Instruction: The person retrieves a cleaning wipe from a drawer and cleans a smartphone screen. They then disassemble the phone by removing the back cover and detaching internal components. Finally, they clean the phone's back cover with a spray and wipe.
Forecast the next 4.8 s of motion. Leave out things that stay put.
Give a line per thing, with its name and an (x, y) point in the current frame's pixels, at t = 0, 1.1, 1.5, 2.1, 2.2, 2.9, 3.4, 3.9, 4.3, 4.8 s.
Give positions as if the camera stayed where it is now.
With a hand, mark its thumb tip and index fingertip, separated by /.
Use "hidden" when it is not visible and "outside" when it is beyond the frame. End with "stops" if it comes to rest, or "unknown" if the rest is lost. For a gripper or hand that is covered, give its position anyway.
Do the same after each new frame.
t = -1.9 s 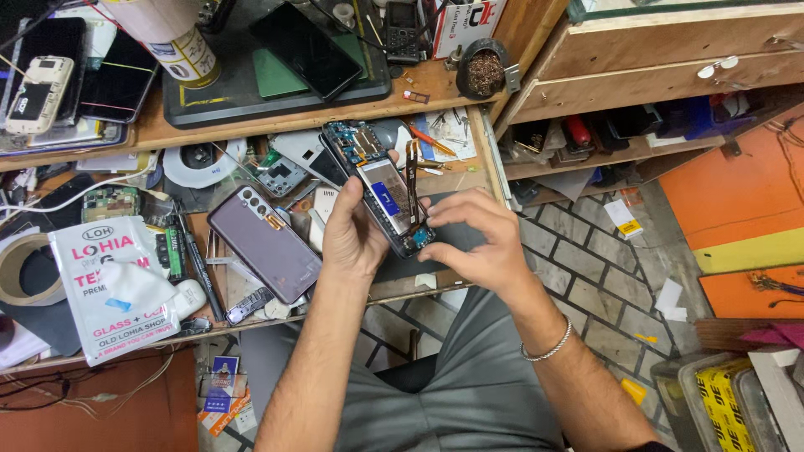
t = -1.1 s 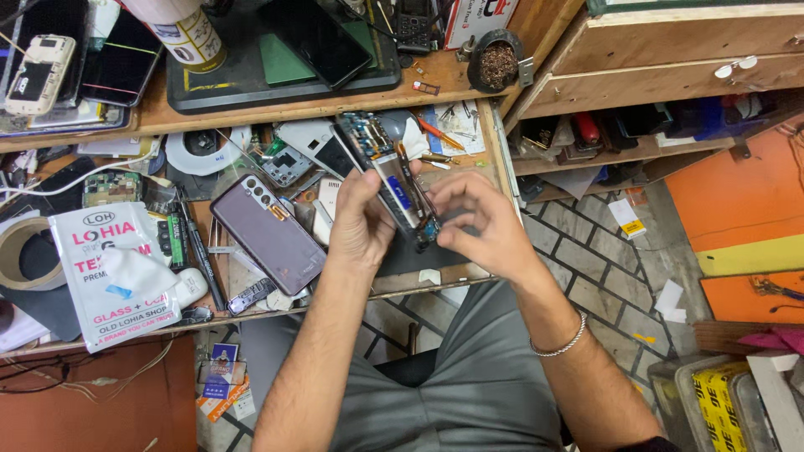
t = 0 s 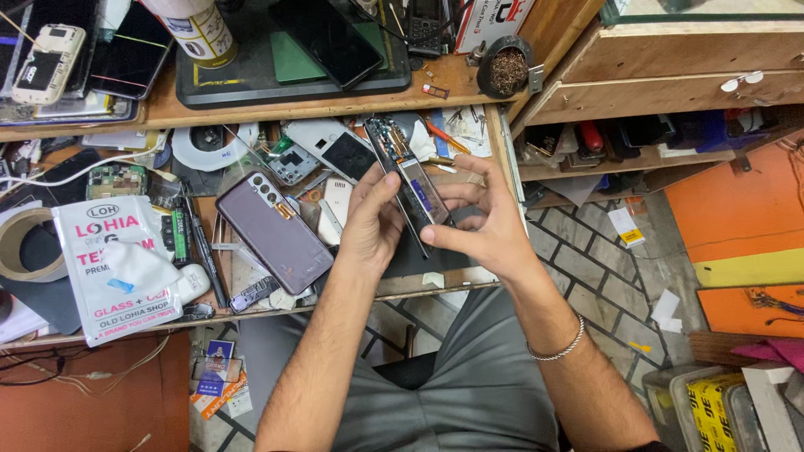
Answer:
phone chassis with black rim and silver plate: (410, 180) (400, 157) (303, 197) (271, 218) (265, 222) (227, 248) stops
phone display panel with black front and silver back: (396, 192) (302, 258) (194, 268) (228, 239) (250, 228) (414, 196) (493, 181) (466, 209) (458, 208) (431, 222)
clear phone screen glass: hidden hidden hidden hidden hidden (329, 228) (261, 221) (274, 211) (269, 212) (264, 213)
left hand: (393, 175)/(402, 157) (258, 238)/(314, 201) (150, 269)/(188, 220) (180, 233)/(224, 196) (212, 224)/(251, 189) (311, 209)/(329, 193) (254, 215)/(221, 179) (269, 202)/(243, 172) (285, 191)/(263, 165) (408, 197)/(405, 174)
right hand: (427, 234)/(457, 159) (459, 169)/(402, 152) (348, 188)/(332, 187) (287, 233)/(278, 222) (317, 221)/(305, 213) (444, 191)/(440, 185) (519, 177)/(521, 170) (483, 228)/(493, 206) (476, 226)/(482, 213) (489, 200)/(467, 174)

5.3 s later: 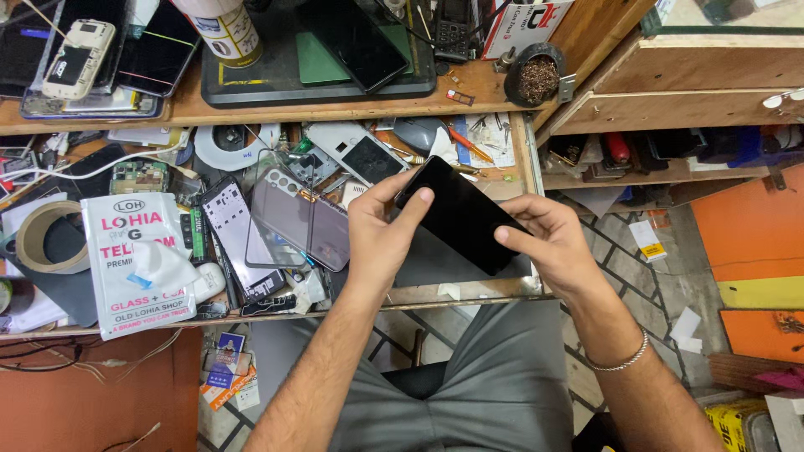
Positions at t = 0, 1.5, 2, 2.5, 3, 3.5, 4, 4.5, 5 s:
phone display panel with black front and silver back: (460, 216) (464, 239) (447, 239) (456, 239) (480, 238) (457, 239) (452, 245) (466, 250) (466, 250)
white cleaning wipe: (161, 267) (161, 267) (161, 267) (161, 267) (161, 267) (161, 267) (169, 275) (371, 290) (423, 285)
left hand: (426, 194)/(426, 172) (437, 288)/(422, 252) (435, 285)/(416, 248) (434, 261)/(399, 216) (442, 238)/(446, 237) (324, 278)/(311, 261) (155, 270)/(140, 269) (341, 288)/(338, 280) (409, 272)/(423, 277)
right hand: (500, 235)/(495, 213) (486, 226)/(497, 206) (460, 258)/(460, 227) (460, 265)/(463, 223) (477, 261)/(488, 227) (467, 266)/(461, 231) (462, 256)/(461, 220) (377, 300)/(375, 252) (432, 287)/(431, 278)

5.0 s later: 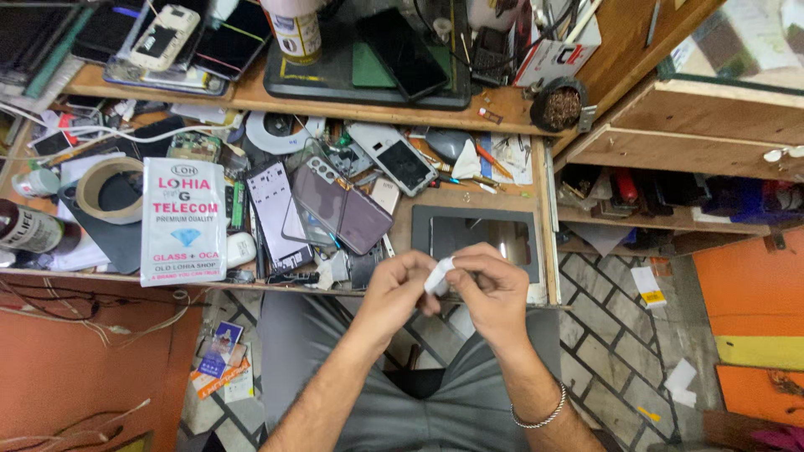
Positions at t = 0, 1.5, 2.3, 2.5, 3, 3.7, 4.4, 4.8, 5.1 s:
white cleaning wipe: (438, 276) hidden outside outside outside (512, 248) (484, 250) (463, 259) (458, 265)
left hand: (427, 262)/(439, 269) outside outside outside (334, 14)/outside (455, 277)/(451, 253) (451, 275)/(445, 252) (446, 279)/(442, 209) (445, 272)/(437, 198)

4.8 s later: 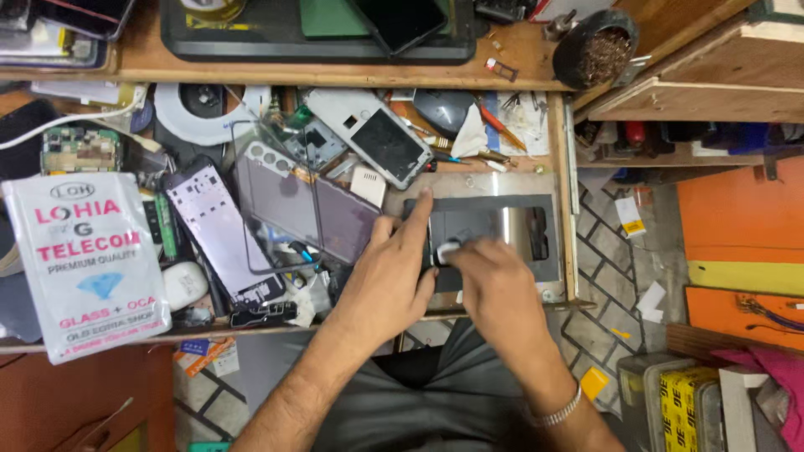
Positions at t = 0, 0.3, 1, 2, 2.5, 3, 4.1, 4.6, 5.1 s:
white cleaning wipe: (447, 252) (443, 264) (434, 254) (434, 264) (458, 269) (444, 268) (471, 257) (438, 264) (446, 266)
right hand: (465, 265)/(448, 252) (461, 264)/(440, 248) (452, 251)/(436, 240) (483, 285)/(456, 267) (472, 282)/(448, 272) (471, 281)/(447, 271) (480, 272)/(455, 259) (469, 283)/(439, 266) (467, 280)/(440, 268)

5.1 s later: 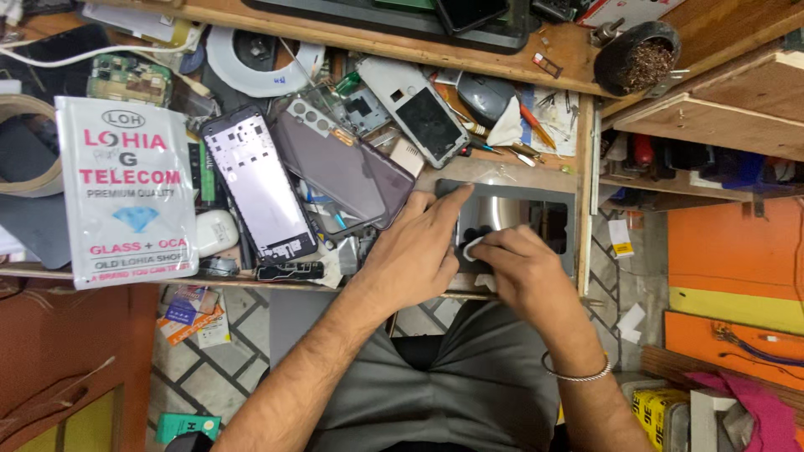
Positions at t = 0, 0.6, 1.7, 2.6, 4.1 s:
white cleaning wipe: (474, 249) (472, 245) (476, 248) (482, 245) (518, 234)
left hand: (448, 254)/(464, 183) (451, 254)/(469, 185) (448, 251)/(468, 186) (450, 250)/(462, 184) (483, 262)/(488, 189)
right hand: (492, 265)/(469, 249) (498, 265)/(476, 245) (505, 266)/(480, 247) (519, 268)/(499, 254) (533, 241)/(523, 231)

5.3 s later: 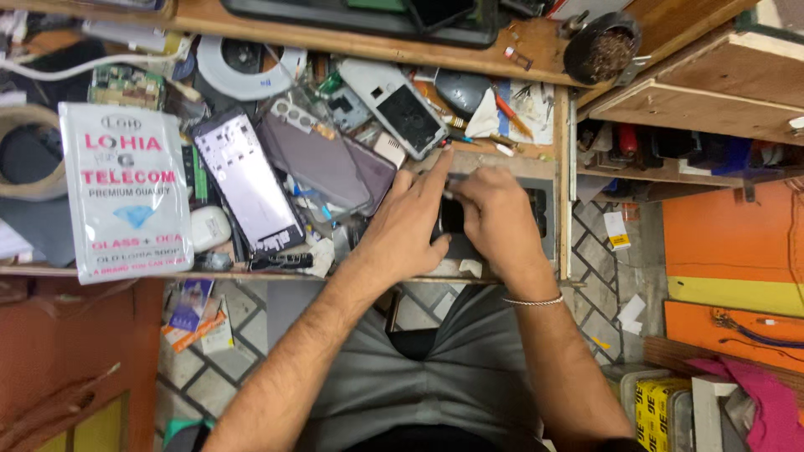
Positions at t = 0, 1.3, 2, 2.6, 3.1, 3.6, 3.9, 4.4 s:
white cleaning wipe: (454, 187) (458, 184) (527, 193) (445, 193) (524, 230) (531, 198) (536, 207) (530, 190)
right hand: (468, 211)/(457, 201) (471, 209)/(456, 195) (524, 204)/(514, 192) (474, 213)/(459, 195) (538, 234)/(525, 218) (544, 218)/(532, 207) (541, 221)/(532, 207) (530, 203)/(517, 186)

